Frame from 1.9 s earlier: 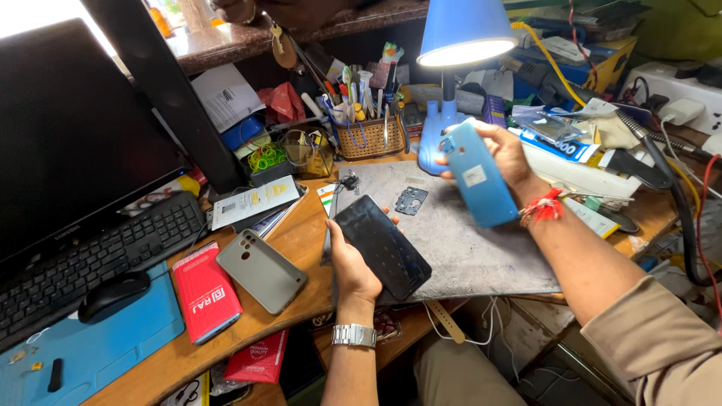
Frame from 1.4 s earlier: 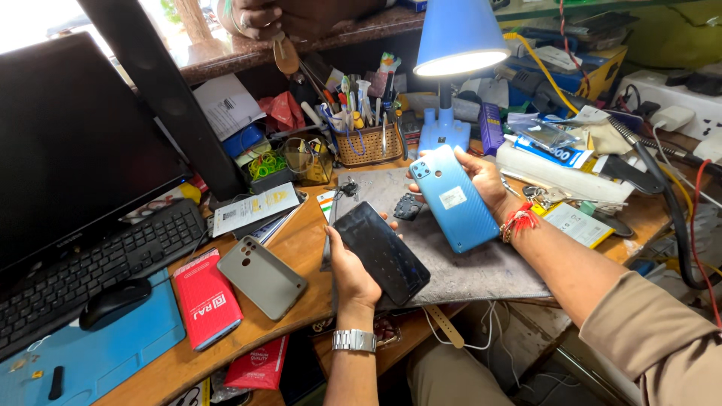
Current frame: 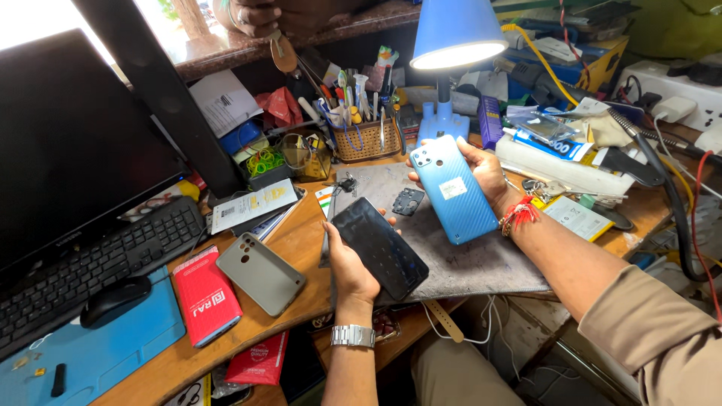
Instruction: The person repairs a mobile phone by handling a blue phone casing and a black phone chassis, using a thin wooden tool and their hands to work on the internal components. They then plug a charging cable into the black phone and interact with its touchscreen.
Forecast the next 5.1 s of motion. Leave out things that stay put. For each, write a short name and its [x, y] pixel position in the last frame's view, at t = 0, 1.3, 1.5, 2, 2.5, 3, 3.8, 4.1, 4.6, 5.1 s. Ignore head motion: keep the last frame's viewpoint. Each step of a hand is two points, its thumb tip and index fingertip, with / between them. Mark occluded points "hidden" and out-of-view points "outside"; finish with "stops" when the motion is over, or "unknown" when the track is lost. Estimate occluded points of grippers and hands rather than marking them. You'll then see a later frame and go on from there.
blue phone back casing: [453, 189] [478, 162] [465, 168] [453, 212] [444, 226] stops
thin wooden tool: hidden hidden hidden hidden hidden hidden [499, 159] [504, 170] [483, 207] [474, 219]
right hand: [461, 135]/[421, 143] [511, 108]/[473, 100] [485, 116]/[447, 116] [437, 183]/[420, 169] [459, 171]/[454, 163] [521, 183]/[527, 175] [498, 154]/[508, 139] [502, 188]/[487, 179] [473, 225]/[468, 224] [468, 237]/[466, 239]

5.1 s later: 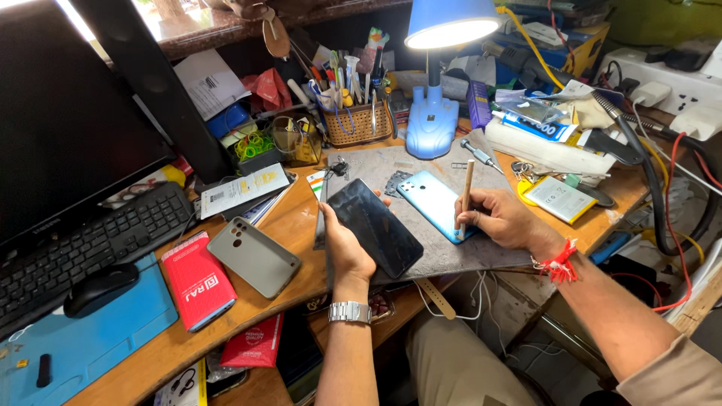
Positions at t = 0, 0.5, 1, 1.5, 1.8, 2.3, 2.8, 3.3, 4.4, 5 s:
blue phone back casing: [437, 204] [437, 204] [437, 204] [437, 204] [437, 204] [437, 204] [437, 204] [437, 204] [439, 203] [454, 176]
thin wooden tool: [466, 198] [467, 200] [467, 196] [464, 200] [462, 198] [462, 198] [463, 192] [461, 196] [456, 196] [488, 182]
right hand: [460, 217]/[458, 219] [460, 219]/[458, 221] [462, 212]/[458, 210] [459, 218]/[457, 219] [459, 216]/[456, 217] [459, 215]/[456, 217] [459, 209]/[454, 209] [456, 213]/[453, 215] [437, 239]/[457, 191] [478, 186]/[485, 191]

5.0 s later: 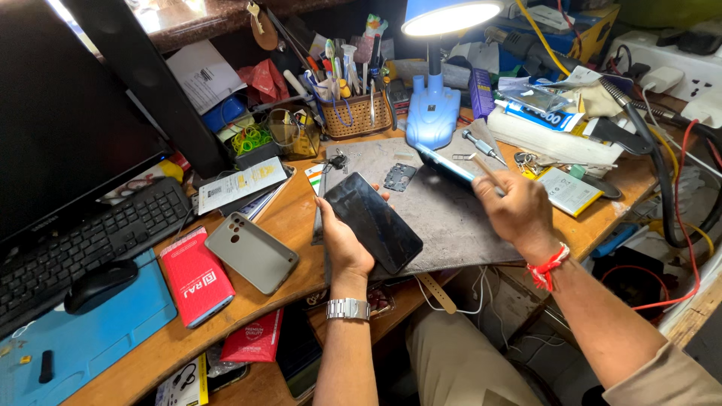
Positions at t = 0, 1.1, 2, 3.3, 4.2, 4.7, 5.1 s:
blue phone back casing: [453, 169] [482, 168] [475, 181] [471, 190] [490, 183] stops
black phone chassis: [373, 222] [373, 223] [373, 224] [368, 224] [365, 224] [366, 223] [357, 217]
thin wooden tool: [489, 175] [536, 160] [539, 157] [459, 151] [385, 176] [436, 195] [436, 195]
left hand: [313, 196]/[366, 184] [314, 197]/[365, 185] [314, 197]/[367, 186] [308, 196]/[363, 186] [305, 197]/[361, 186] [303, 202]/[353, 185] [305, 205]/[345, 187]
right hand: [478, 179]/[485, 185] [522, 156]/[529, 164] [519, 168]/[523, 171] [465, 161]/[472, 160] [400, 184]/[410, 181] [382, 222]/[375, 180] [372, 265]/[358, 200]

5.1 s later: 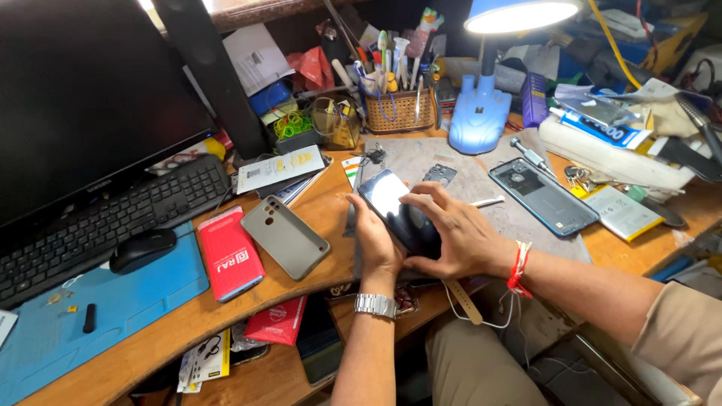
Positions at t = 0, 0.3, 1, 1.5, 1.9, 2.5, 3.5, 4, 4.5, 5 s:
black phone chassis: [399, 214] [405, 190] [420, 184] [421, 187] [425, 188] [428, 186] [435, 193] [434, 193] [425, 186] [418, 184]
left hand: [348, 196]/[389, 182] [346, 199]/[378, 173] [405, 193]/[410, 182] [410, 193]/[416, 185] [414, 193]/[420, 185] [414, 192]/[420, 183] [423, 195]/[427, 181] [422, 194]/[427, 182] [412, 190]/[416, 182] [404, 190]/[407, 178]
right hand: [411, 264]/[405, 197] [439, 214]/[418, 178] [465, 174]/[421, 170] [452, 166]/[427, 178] [452, 168]/[432, 177] [452, 170]/[429, 178] [446, 174]/[432, 187] [447, 173]/[431, 185] [453, 164]/[437, 179] [447, 183]/[437, 183]

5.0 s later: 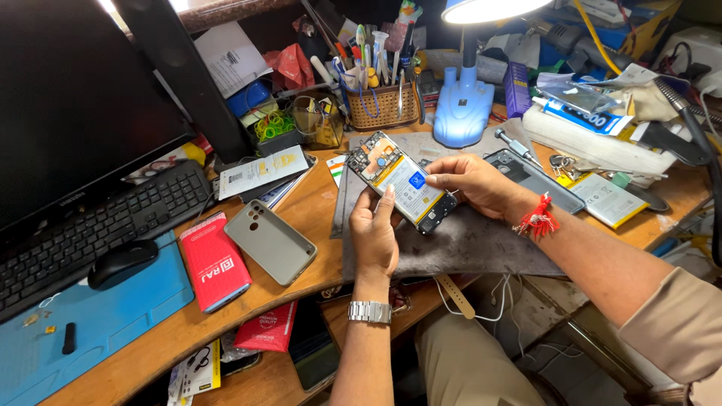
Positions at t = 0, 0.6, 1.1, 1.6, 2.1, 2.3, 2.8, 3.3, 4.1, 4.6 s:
black phone chassis: [402, 183] [403, 183] [412, 187] [415, 189] [420, 192] [419, 192] [424, 186] [424, 174] stops
left hand: [387, 190]/[389, 177] [391, 191]/[395, 180] [397, 192]/[402, 179] [403, 193]/[405, 179] [410, 194]/[411, 179] [408, 194]/[410, 179] [387, 186]/[406, 180] [405, 191]/[419, 191] [411, 193]/[421, 196] [410, 193]/[419, 196]
right hand: [430, 180]/[421, 180] [429, 193]/[424, 183] [430, 179]/[423, 178] [430, 173]/[425, 178] [429, 175]/[423, 182] [429, 174]/[424, 180] [434, 168]/[428, 173] [439, 158]/[435, 164] [437, 162]/[433, 167] [436, 164]/[431, 166]

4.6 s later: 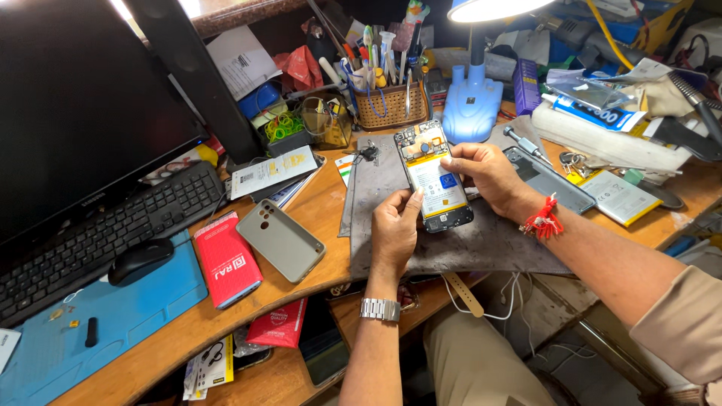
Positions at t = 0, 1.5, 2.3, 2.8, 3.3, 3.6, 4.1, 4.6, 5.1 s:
left hand: [420, 191]/[429, 194] [434, 195]/[421, 186] [431, 205]/[419, 183] [433, 205]/[418, 183] [433, 204]/[417, 183] [434, 204]/[417, 182] [438, 208]/[419, 180] [432, 205]/[418, 181] [432, 201]/[416, 181]

